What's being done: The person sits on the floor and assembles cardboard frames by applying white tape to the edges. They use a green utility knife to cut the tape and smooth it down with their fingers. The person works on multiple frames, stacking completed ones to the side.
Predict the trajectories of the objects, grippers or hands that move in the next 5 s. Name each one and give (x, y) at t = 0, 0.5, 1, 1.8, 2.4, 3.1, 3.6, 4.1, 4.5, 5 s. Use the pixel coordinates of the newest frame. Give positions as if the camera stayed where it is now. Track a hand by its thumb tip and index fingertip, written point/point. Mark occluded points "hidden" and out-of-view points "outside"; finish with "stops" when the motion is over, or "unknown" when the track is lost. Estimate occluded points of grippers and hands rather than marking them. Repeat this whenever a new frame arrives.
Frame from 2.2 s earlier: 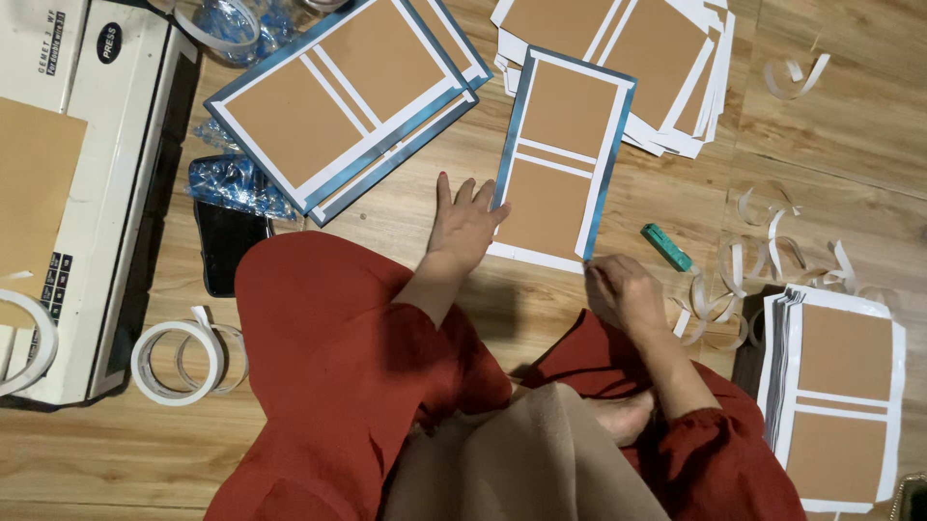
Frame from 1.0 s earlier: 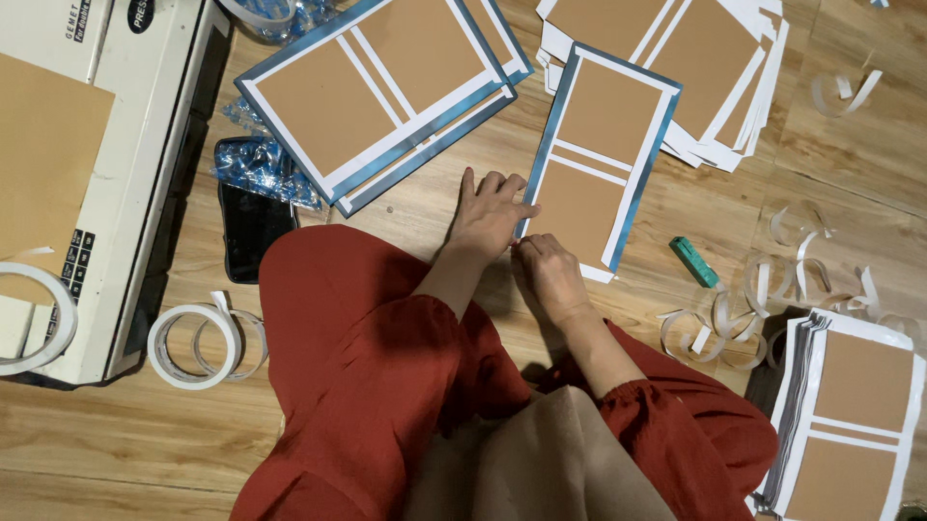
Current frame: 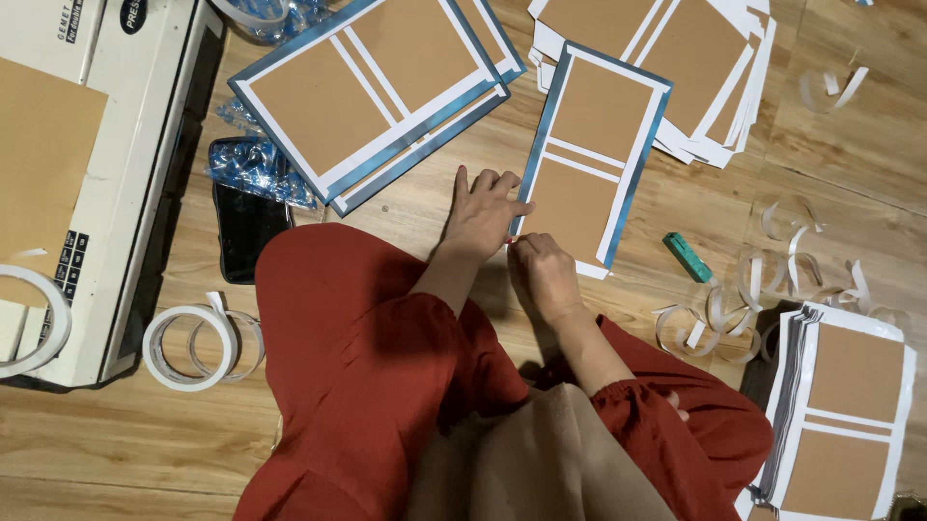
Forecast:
small white tape backing scrap: hidden hidden (582, 246) (663, 280) stops
left hand: (506, 235)/(526, 210) (504, 237)/(526, 213) (503, 239)/(527, 213) (524, 246)/(530, 212) stops
right hand: (519, 260)/(519, 257) (516, 256)/(515, 254) (600, 250)/(598, 251) (541, 265)/(543, 263) (544, 259)/(545, 263) (545, 263)/(547, 263) (619, 248)/(623, 250) (543, 264)/(545, 266) (581, 248)/(586, 248) (684, 272)/(680, 265)

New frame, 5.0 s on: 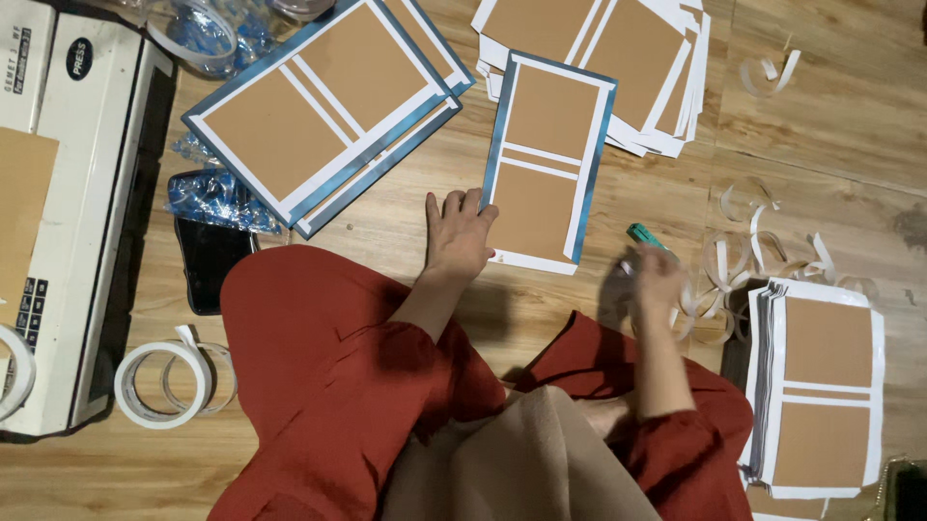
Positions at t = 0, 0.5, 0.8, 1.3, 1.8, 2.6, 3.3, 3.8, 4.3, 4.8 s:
blue-edged cardboard frame: (543, 161) (548, 160) (529, 160) (522, 161) (516, 162) (521, 157) (525, 150) (516, 160) (523, 155) (522, 151)
green utility knife: (643, 236) (643, 236) (643, 236) (643, 236) (643, 236) (645, 236) (544, 237) (606, 235) (590, 251) (680, 276)
left hand: (489, 253)/(490, 218) (535, 269)/(523, 203) (524, 277)/(540, 237) (508, 250)/(505, 250) (509, 253)/(511, 235) (491, 241)/(495, 227) (486, 235)/(501, 228) (483, 237)/(503, 226) (465, 181)/(448, 163) (506, 160)/(464, 141)
right hand: (651, 259)/(646, 253) (587, 233)/(595, 231) (575, 231)/(583, 226) (529, 262)/(542, 238) (531, 249)/(545, 234) (644, 252)/(653, 231) (553, 264)/(545, 247) (598, 247)/(607, 229) (591, 271)/(592, 251) (570, 218)/(574, 208)

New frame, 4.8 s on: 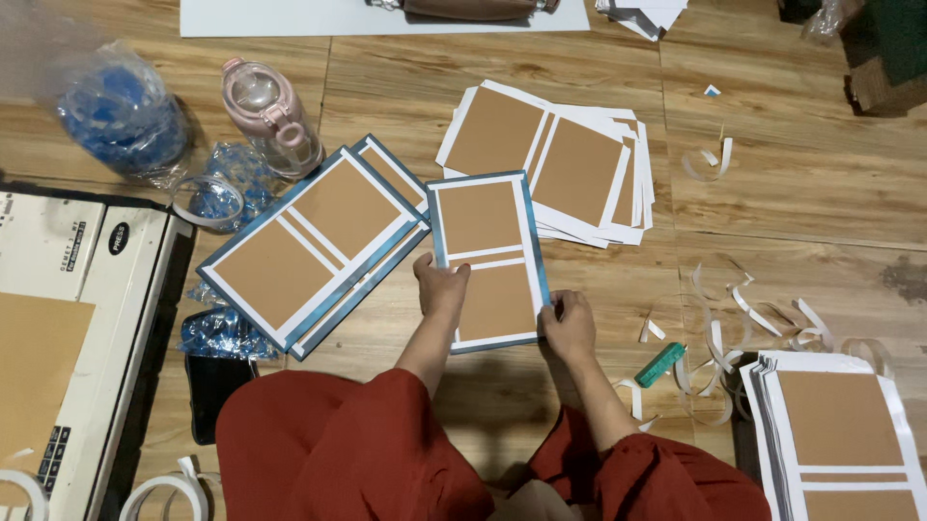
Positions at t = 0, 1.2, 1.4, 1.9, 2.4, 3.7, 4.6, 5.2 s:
blue-edged cardboard frame: (487, 260) (326, 279) stops
cardboard frame with white flaps: (539, 152) (531, 154) (543, 177) (533, 296) (510, 313) (508, 306) (511, 331) (513, 340)
left hand: (472, 270)/(436, 257) (282, 271)/(225, 258) (284, 269)/(238, 242) (474, 335)/(433, 320) (493, 345)/(496, 337) (439, 374)/(449, 353) (474, 309)/(487, 269) (475, 316)/(487, 282)
right hand: (547, 311)/(549, 301) (576, 227)/(577, 238) (592, 254)/(595, 261) (610, 358)/(622, 364) (532, 378)/(554, 332) (564, 332)/(569, 302) (506, 321)/(511, 275) (507, 325)/(527, 282)

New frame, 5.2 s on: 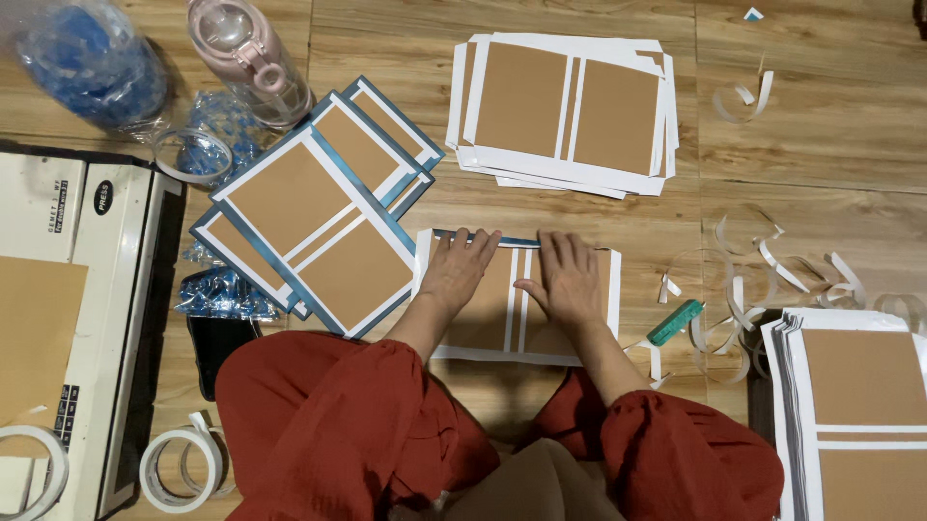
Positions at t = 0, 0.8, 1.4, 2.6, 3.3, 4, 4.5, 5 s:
cardboard frame with white flaps: (519, 297) (514, 303) (526, 255) (524, 254) (526, 251) (530, 251) (532, 242) (531, 240)
green utility knife: (675, 321) (675, 321) (675, 321) (675, 321) (675, 321) (675, 321) (675, 321) (696, 310)
left hand: (480, 272)/(492, 235) (489, 283)/(468, 238) (440, 304)/(458, 284) (446, 302)/(455, 282) (437, 302)/(455, 281) (488, 301)/(485, 293) (491, 289)/(492, 273) (487, 288)/(479, 281)
right hand: (513, 281)/(535, 235) (517, 328)/(540, 273) (474, 322)/(475, 312) (457, 320)/(456, 321) (911, 361)/(880, 324) (553, 310)/(547, 289) (563, 286)/(579, 266) (690, 324)/(720, 318)

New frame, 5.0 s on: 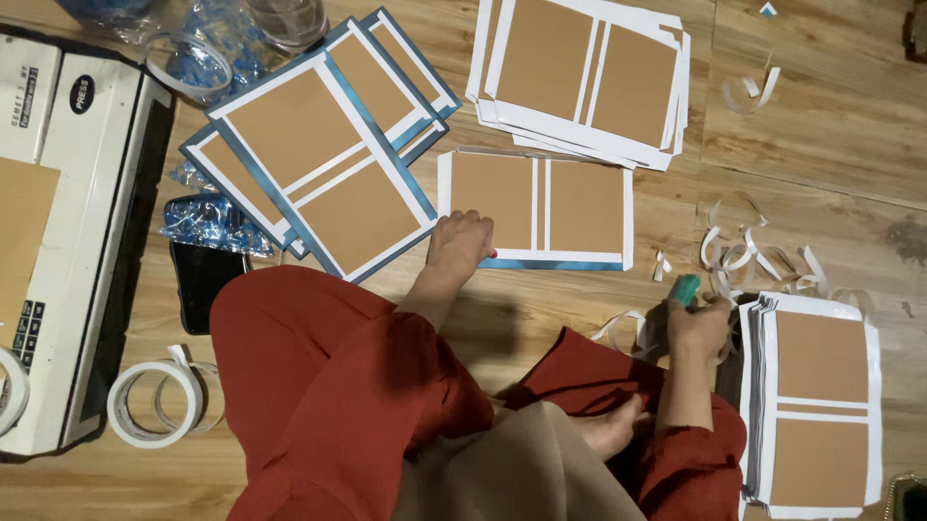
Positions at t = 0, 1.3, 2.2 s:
left hand: (489, 253)/(482, 245) (476, 251)/(482, 241) (488, 193)/(490, 128)
right hand: (675, 305)/(703, 302) (444, 300)/(445, 280) (584, 230)/(613, 188)

